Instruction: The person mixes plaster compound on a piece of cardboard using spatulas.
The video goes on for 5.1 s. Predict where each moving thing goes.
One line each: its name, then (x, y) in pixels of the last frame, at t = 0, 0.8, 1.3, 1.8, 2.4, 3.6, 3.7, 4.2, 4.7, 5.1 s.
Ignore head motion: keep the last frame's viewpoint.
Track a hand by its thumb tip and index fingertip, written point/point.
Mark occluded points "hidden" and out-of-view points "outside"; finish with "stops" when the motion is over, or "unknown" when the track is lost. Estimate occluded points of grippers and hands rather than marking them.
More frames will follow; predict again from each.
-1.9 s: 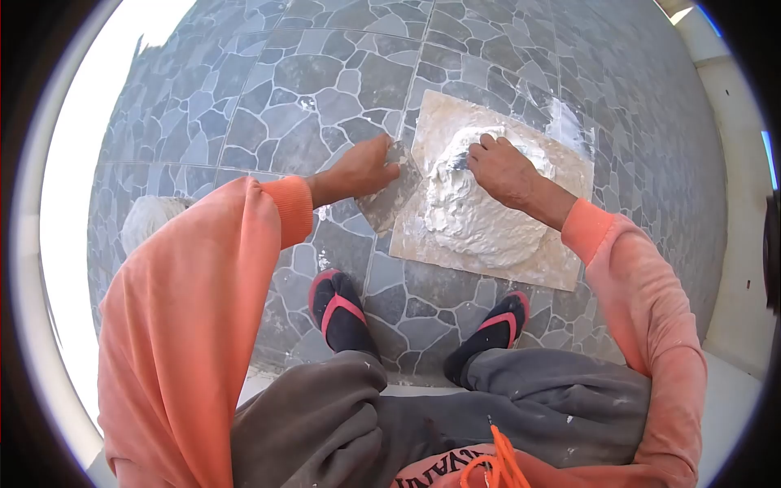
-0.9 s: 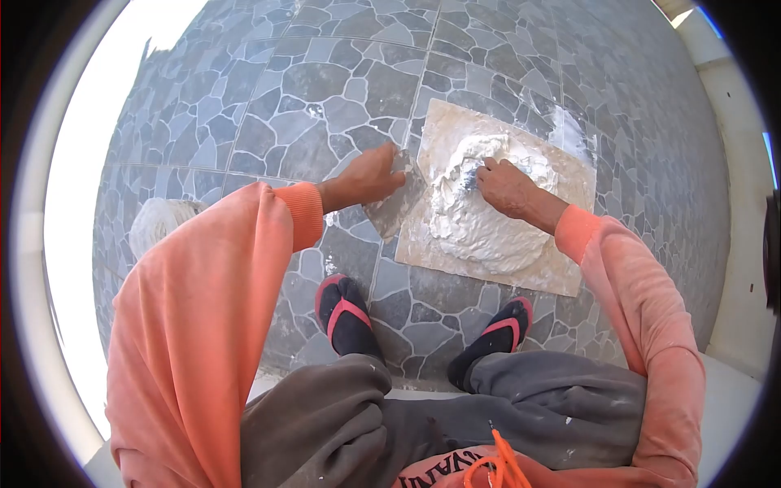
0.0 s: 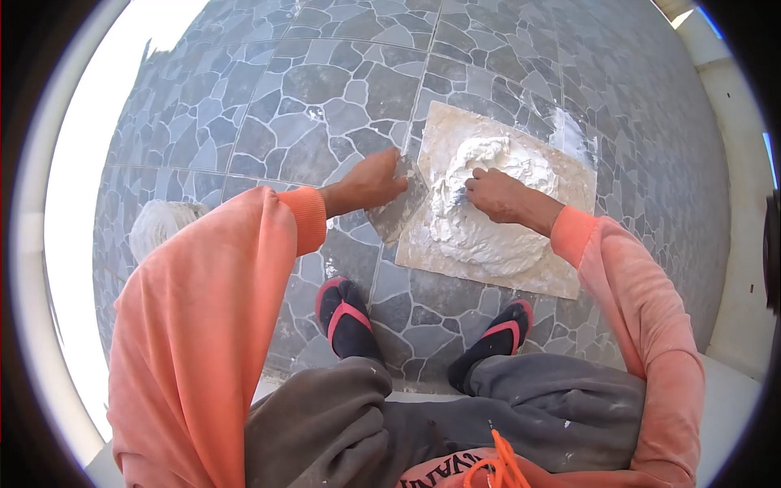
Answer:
black-handled metal scraper: (461, 193) (479, 176) (472, 190) (479, 167) (495, 159) (507, 164) (498, 161) (496, 163) (488, 177) (485, 167)
right hand: (483, 201)/(483, 201) (499, 187)/(499, 185) (497, 192)/(492, 191) (500, 175)/(498, 173) (521, 177)/(513, 173) (530, 173)/(528, 169) (518, 174)/(516, 169) (521, 174)/(519, 171) (512, 181)/(508, 181) (512, 178)/(509, 175)

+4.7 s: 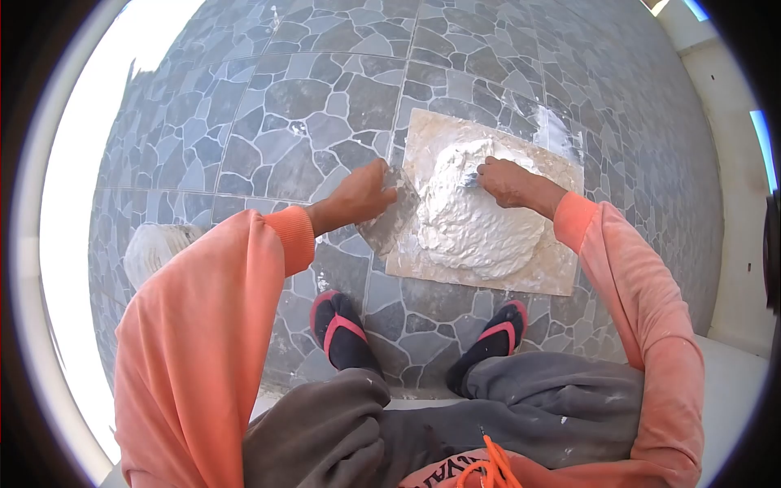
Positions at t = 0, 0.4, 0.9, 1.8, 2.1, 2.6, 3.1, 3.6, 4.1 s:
black-handled metal scraper: (472, 181) (468, 171) (457, 180) (485, 173) (492, 159) (479, 155) (463, 178) (488, 148) (490, 154)
right hand: (496, 183)/(492, 183) (496, 180)/(493, 178) (479, 189)/(476, 187) (508, 179)/(506, 177) (508, 168)/(507, 166) (504, 166)/(503, 163) (489, 182)/(485, 179) (509, 165)/(505, 162) (516, 169)/(512, 167)

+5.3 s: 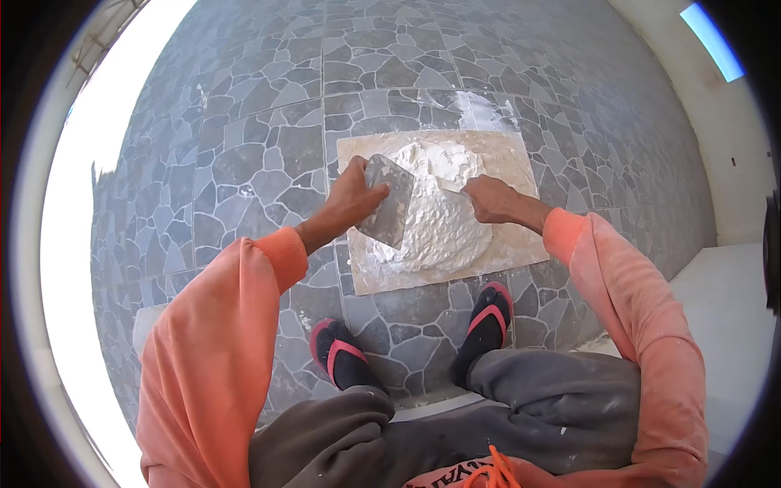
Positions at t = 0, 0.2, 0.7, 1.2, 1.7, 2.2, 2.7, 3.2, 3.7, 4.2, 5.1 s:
gray metal scraper plate: (384, 201) (420, 180) (487, 178) (474, 155) (447, 171) (423, 199) (418, 203) (448, 182) (459, 184) (425, 188) (436, 171)
black-handled metal scraper: (451, 187) (490, 192) (492, 198) (495, 196) (535, 179) (498, 204) (466, 221) (475, 196) (459, 207) (498, 191) (485, 218)
left hand: (387, 186)/(366, 169) (418, 165)/(399, 139) (488, 170)/(474, 139) (474, 161)/(459, 134) (433, 175)/(434, 153) (396, 203)/(404, 199) (393, 210)/(401, 207) (427, 188)/(430, 176) (454, 187)/(458, 173) (421, 183)/(423, 168) (436, 133)/(425, 143)
right hand: (479, 204)/(472, 200) (488, 187)/(484, 190) (486, 184)/(482, 189) (501, 196)/(493, 198) (550, 179)/(551, 184) (532, 215)/(514, 204) (503, 231)/(486, 224) (501, 207)/(487, 198) (487, 216)/(483, 207) (524, 199)/(520, 193) (505, 219)/(489, 209)

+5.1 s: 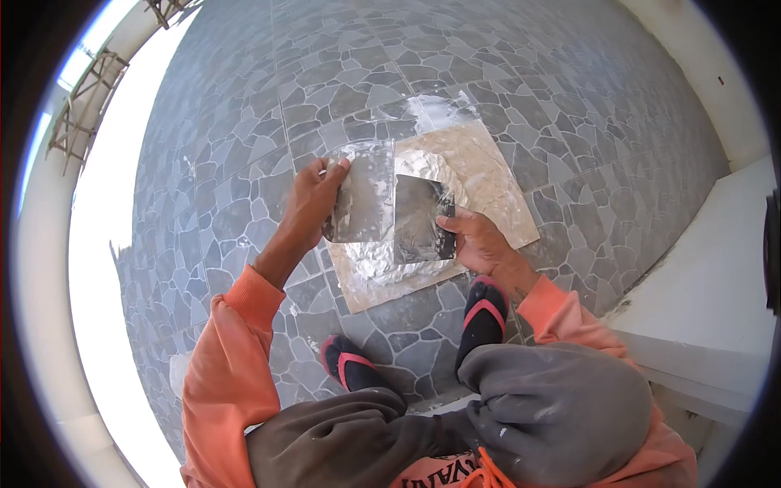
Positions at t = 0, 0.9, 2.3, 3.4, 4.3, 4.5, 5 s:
gray metal scraper plate: (360, 192) (333, 226) (361, 250) (331, 259) (333, 268) (298, 249) (328, 226)
black-handled metal scraper: (425, 220) (422, 211) (423, 212) (427, 262) (403, 213) (411, 234) (393, 244)
left hand: (346, 160)/(347, 169) (335, 197)/(326, 193) (340, 226)/(352, 228) (302, 246)/(314, 245) (300, 247)/(306, 242) (272, 248)/(264, 244) (325, 249)/(296, 240)
right hand: (443, 216)/(429, 209) (442, 214)/(423, 201) (445, 187)/(429, 193) (435, 250)/(438, 240) (437, 237)/(413, 215) (425, 244)/(421, 234) (399, 252)/(406, 249)

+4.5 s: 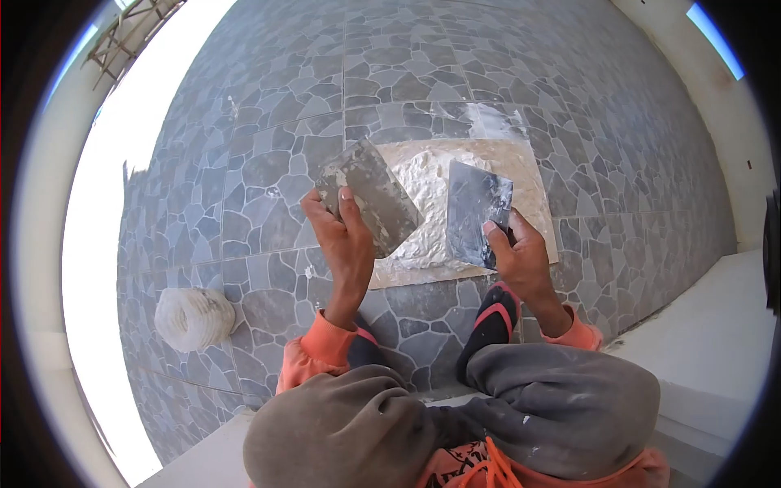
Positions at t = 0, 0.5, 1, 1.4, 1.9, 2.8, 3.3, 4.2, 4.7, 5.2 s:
gray metal scraper plate: (369, 199) (406, 185) (434, 204) (416, 228) (411, 226) (388, 219) (388, 221) (409, 219) (398, 124) (464, 167)
black-handled metal scraper: (478, 216) (456, 221) (470, 216) (500, 195) (460, 219) (470, 231) (477, 210) (462, 183) (463, 199) (499, 179)
left hand: (345, 189)/(332, 185) (398, 205)/(369, 190) (430, 231)/(417, 209) (405, 219)/(396, 208) (390, 204)/(396, 198) (371, 195)/(375, 194) (370, 202)/(377, 204) (392, 187)/(386, 179) (393, 83)/(376, 76) (467, 148)/(459, 126)
right hand: (490, 227)/(486, 218) (462, 230)/(465, 229) (480, 221)/(480, 215) (512, 209)/(506, 196) (486, 248)/(471, 225) (493, 236)/(475, 220) (496, 243)/(492, 216) (497, 211)/(482, 186) (502, 210)/(483, 198) (502, 173)/(497, 175)

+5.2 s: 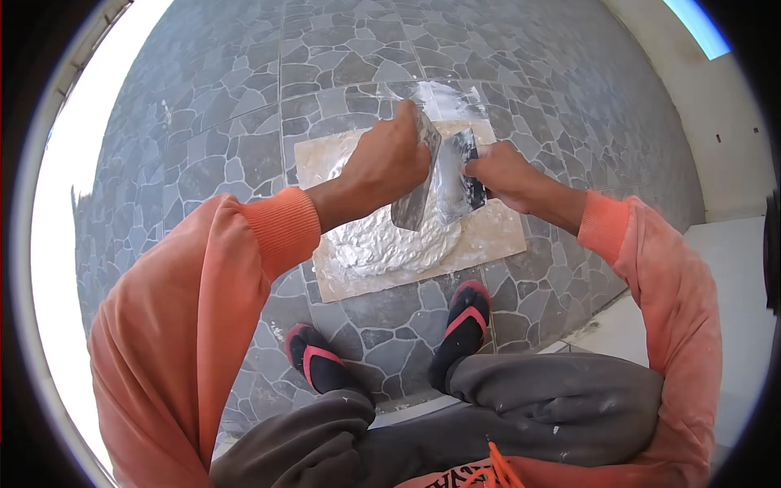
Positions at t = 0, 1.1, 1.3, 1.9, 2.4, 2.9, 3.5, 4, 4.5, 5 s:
gray metal scraper plate: (417, 168) (377, 158) (336, 172) (342, 194) (357, 193) (394, 204) (445, 176) (404, 162) (389, 178) (397, 192)
black-handled metal scraper: (460, 176) (458, 168) (486, 189) (481, 257) (455, 265) (450, 253) (448, 205) (450, 269) (409, 271) (419, 222)
left hand: (420, 144)/(408, 117) (367, 156)/(369, 143) (339, 156)/(339, 141) (347, 159)/(330, 156) (368, 174)/(353, 154) (403, 183)/(397, 165) (439, 190)/(437, 171) (407, 156)/(405, 137) (400, 165)/(398, 144) (408, 179)/(408, 159)
right hand: (464, 170)/(457, 171) (478, 165)/(479, 171) (498, 186)/(489, 180) (488, 260)/(486, 250) (461, 271)/(462, 264) (451, 255)/(451, 241) (446, 207)/(440, 199) (459, 273)/(457, 268) (411, 276)/(412, 269) (426, 225)/(425, 213)

